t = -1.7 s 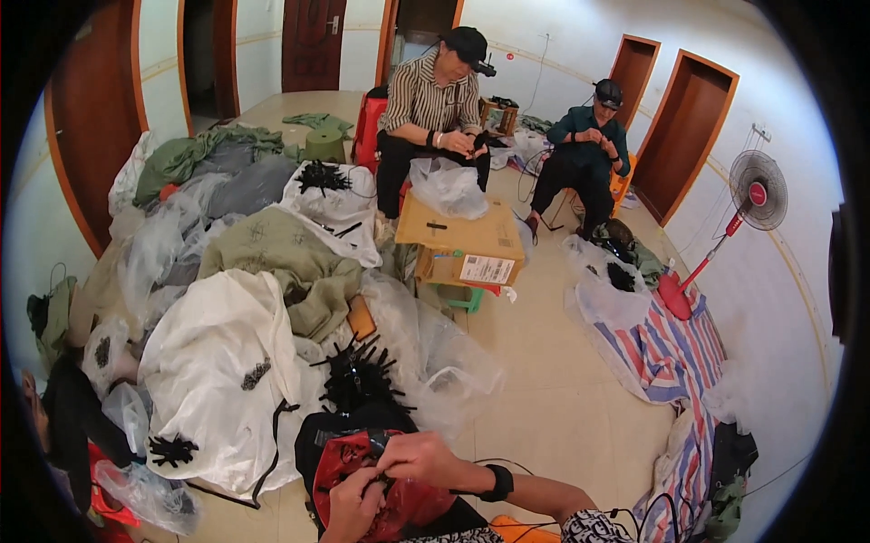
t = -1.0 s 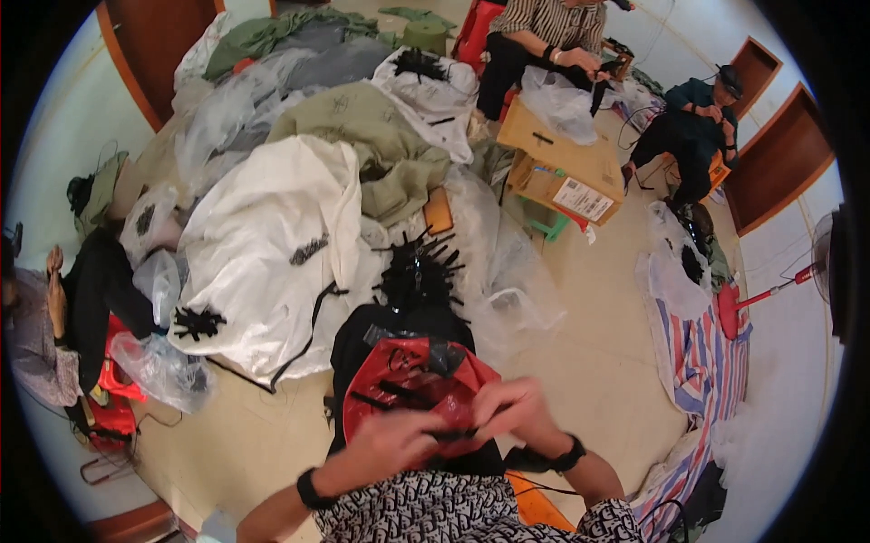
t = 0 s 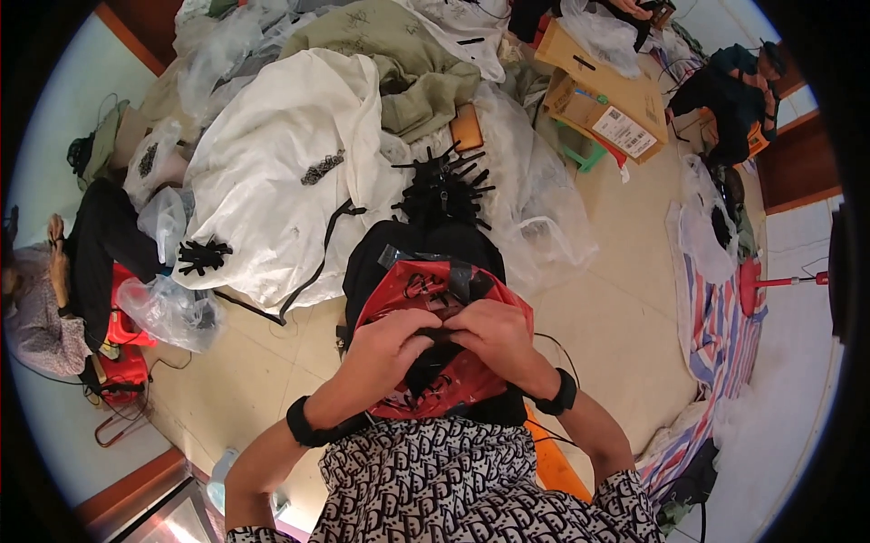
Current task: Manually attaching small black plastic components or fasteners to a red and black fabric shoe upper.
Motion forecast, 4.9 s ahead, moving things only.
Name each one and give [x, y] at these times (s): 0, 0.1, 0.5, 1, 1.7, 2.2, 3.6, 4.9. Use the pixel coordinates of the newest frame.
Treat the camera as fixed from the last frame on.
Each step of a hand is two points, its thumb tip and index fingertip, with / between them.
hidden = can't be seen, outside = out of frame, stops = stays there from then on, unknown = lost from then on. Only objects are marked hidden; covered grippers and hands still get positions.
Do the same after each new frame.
red plastic bag with black tape: [438, 326] [438, 326] [438, 326] [438, 326] [433, 338] [435, 358] [437, 360] [460, 339]
short black strap: [438, 334] [441, 336] [434, 363] [462, 408] [453, 358] [461, 361] stops
left hand: [432, 342]/[429, 326] [424, 345]/[426, 330] [421, 382]/[428, 359] [451, 399]/[453, 364] [412, 391]/[414, 377] [402, 401]/[413, 385] [435, 387]/[439, 381] [434, 362]/[436, 360]
right hand: [454, 338]/[451, 323] [461, 338]/[459, 326] [449, 350]/[440, 336] [458, 432]/[449, 407] [461, 369]/[457, 350] [466, 370]/[470, 357] [462, 371]/[465, 353] [473, 377]/[469, 345]

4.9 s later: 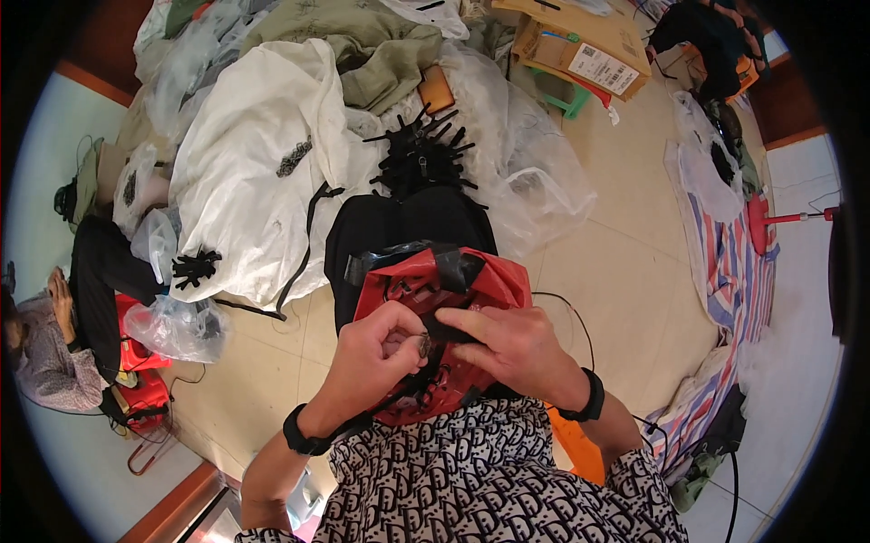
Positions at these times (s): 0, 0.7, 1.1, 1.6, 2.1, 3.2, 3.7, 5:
short black strap: [454, 333] [466, 335] [469, 334] [455, 340] [453, 340] [441, 348] [441, 353] [428, 328]
small metal fastener: [423, 346] [422, 340] [422, 334] [429, 340] [428, 339] [422, 347] [431, 352] [413, 325]
left hand: [418, 338]/[419, 334] [426, 334]/[427, 337] [424, 325]/[428, 325] [425, 335]/[428, 335] [427, 340]/[433, 331] [425, 358]/[427, 330] [432, 364]/[446, 333] [411, 336]/[429, 304]
right hand: [463, 349]/[452, 314] [463, 354]/[450, 326] [465, 355]/[456, 328] [457, 353]/[435, 325] [454, 358]/[427, 329] [444, 359]/[421, 329] [449, 368]/[412, 316] [449, 344]/[446, 337]

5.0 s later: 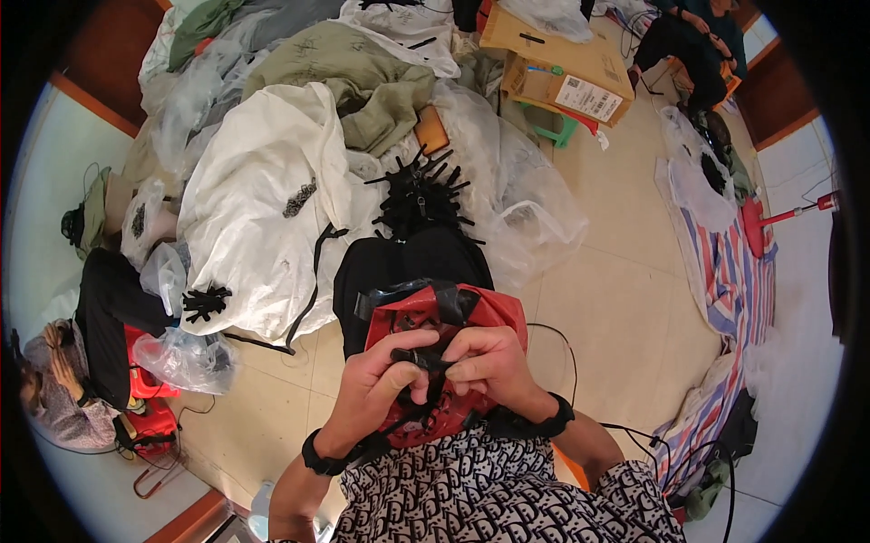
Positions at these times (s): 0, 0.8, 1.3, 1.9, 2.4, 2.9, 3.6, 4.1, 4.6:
short black strap: [428, 358] [437, 346] [449, 368] [467, 397] [474, 396] [474, 410] [473, 401] [474, 393] [468, 372]
small metal fastener: [415, 356] [430, 367] [439, 373] hidden hidden hidden hidden [454, 402] [448, 375]
left hand: [414, 365]/[428, 337] [425, 357]/[419, 330] [460, 383]/[454, 358] [456, 399]/[447, 388] [471, 409]/[467, 384] [464, 417]/[455, 402] [458, 408]/[450, 394] [466, 404]/[467, 383] [463, 385]/[465, 359]
right hand: [448, 371]/[445, 366] [445, 357]/[446, 317] [466, 367]/[473, 360] [470, 406]/[488, 403] [479, 401]/[503, 405] [479, 416]/[494, 416] [481, 419]/[502, 406] [484, 399]/[495, 403] [483, 377]/[493, 384]

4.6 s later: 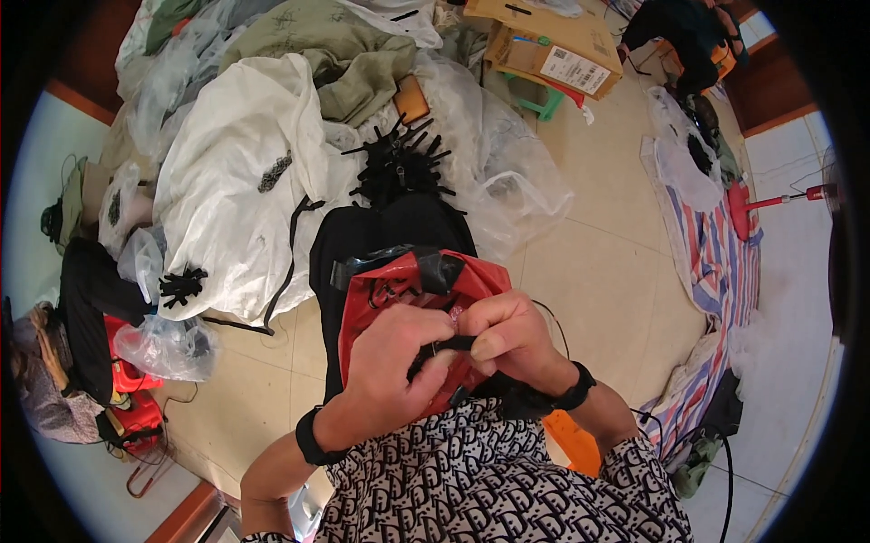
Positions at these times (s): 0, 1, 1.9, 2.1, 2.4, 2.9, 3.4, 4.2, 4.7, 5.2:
short black strap: [455, 343] [454, 319] [448, 311] [449, 312] [447, 307] [447, 302] [442, 310] [433, 300] [436, 299] [435, 307]
small metal fastener: [434, 348] [431, 323] [423, 306] stops
left hand: [451, 358]/[453, 329] [431, 329]/[436, 309] [425, 314]/[417, 301] [428, 312]/[422, 307] [428, 305]/[423, 302] [425, 305]/[424, 294] [421, 308]/[420, 301] [418, 305]/[418, 299] [422, 302]/[421, 296] [425, 306]/[423, 303]
right hand: [472, 349]/[483, 357] [465, 330]/[472, 327] [462, 323]/[468, 320] [462, 322]/[468, 319] [463, 318]/[469, 315] [463, 306]/[469, 307] [459, 316]/[465, 317] [453, 294]/[447, 299] [453, 296]/[460, 302] [454, 304]/[453, 308]

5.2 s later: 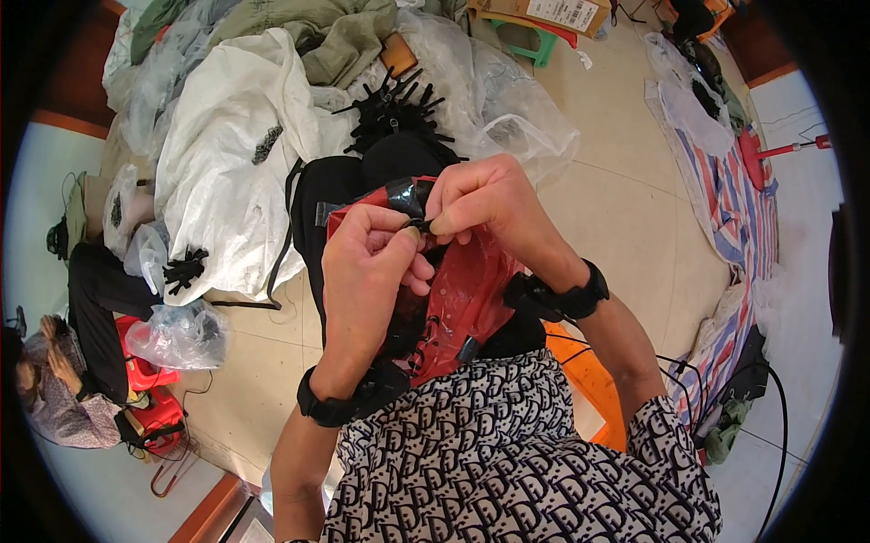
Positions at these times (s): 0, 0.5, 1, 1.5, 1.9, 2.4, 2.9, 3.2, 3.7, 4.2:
short black strap: [424, 228] [431, 256] [430, 302] [424, 323] [430, 318] [415, 304] [420, 305] [426, 306] [434, 312] [444, 312]
small metal fastener: [412, 225] [410, 238] [420, 275] [417, 297] [418, 296] [411, 301] [413, 306] [418, 304] [425, 307] [431, 306]
left hand: [412, 229]/[411, 227] [405, 242]/[403, 238] [421, 282]/[418, 272] [413, 304]/[412, 294] [418, 299]/[422, 292] [414, 311]/[415, 291] [420, 311]/[417, 293] [419, 312]/[421, 294] [422, 311]/[428, 297] [426, 309]/[432, 297]
right hand: [445, 221]/[445, 228] [449, 264]/[450, 255] [442, 284]/[437, 266] [432, 302]/[428, 286] [441, 297]/[436, 291] [430, 303]/[427, 301] [440, 303]/[434, 295] [444, 308]/[436, 292] [451, 308]/[444, 295] [449, 316]/[445, 297]

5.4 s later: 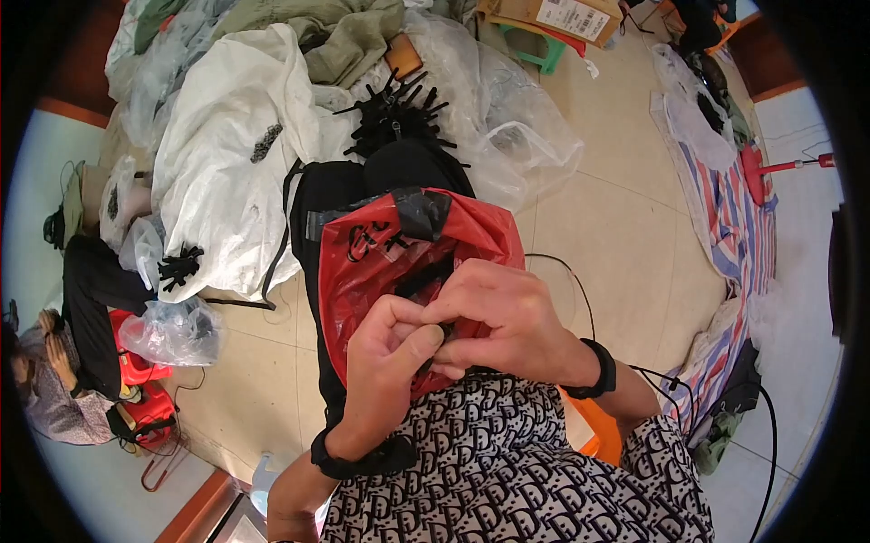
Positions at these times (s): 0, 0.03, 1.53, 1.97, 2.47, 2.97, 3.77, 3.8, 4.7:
short black strap: [443, 334] [443, 334] [436, 339] [448, 331] [467, 304] [462, 287] [467, 279] [468, 279] [471, 290]
small metal fastener: hidden hidden [438, 324] [445, 320] [443, 316] [441, 303] [444, 296] stops
left hand: [433, 327]/[434, 321] [433, 328]/[434, 322] [419, 316]/[430, 320] [428, 315]/[434, 317] [443, 330]/[434, 305] [436, 314]/[432, 295] [444, 306]/[435, 287] [443, 305]/[435, 287] [443, 305]/[438, 302]
right hand: [445, 343]/[435, 316] [445, 344]/[435, 316] [453, 357]/[454, 326] [458, 341]/[457, 330] [471, 311]/[467, 298] [473, 283]/[463, 275] [479, 275]/[470, 267] [479, 275]/[471, 268] [482, 293]/[473, 281]

